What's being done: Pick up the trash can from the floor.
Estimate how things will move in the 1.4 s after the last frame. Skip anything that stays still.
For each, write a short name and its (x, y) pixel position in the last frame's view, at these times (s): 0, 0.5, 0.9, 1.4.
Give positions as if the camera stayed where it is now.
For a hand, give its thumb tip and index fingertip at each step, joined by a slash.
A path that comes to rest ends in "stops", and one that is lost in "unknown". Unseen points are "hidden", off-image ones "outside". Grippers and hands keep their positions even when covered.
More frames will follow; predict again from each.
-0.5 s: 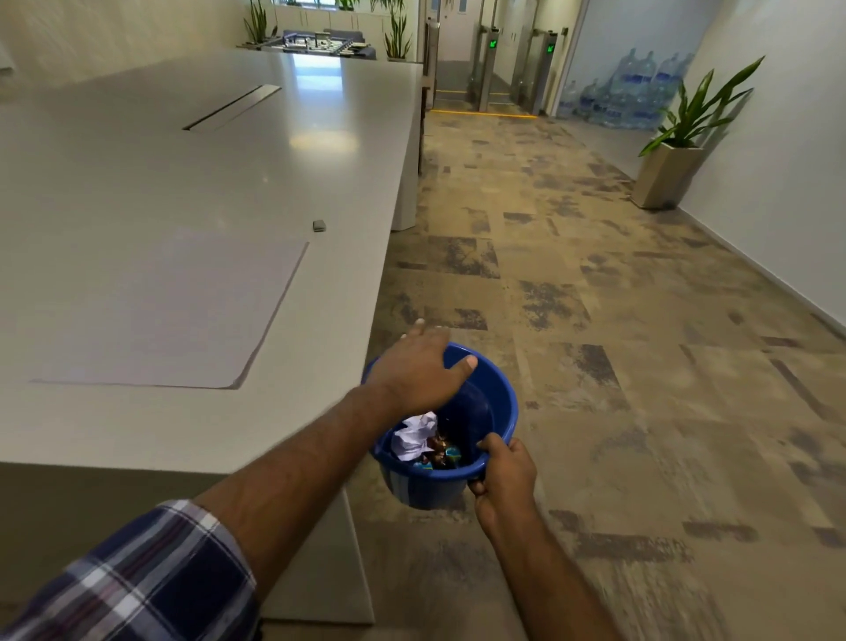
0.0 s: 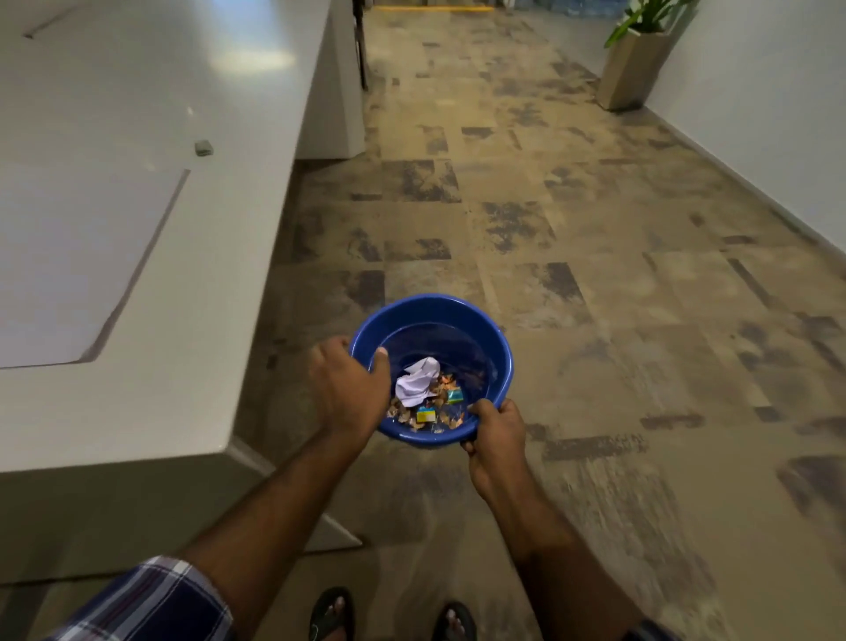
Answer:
blue plastic trash can: (431, 370) (458, 421) (439, 455) (424, 469)
left hand: (380, 350)/(357, 347) (411, 447)/(414, 444) (406, 475)/(404, 471) (396, 490)/(395, 487)
right hand: (471, 411)/(476, 402) (486, 450)/(486, 453) (460, 482)/(464, 482) (444, 493)/(448, 491)

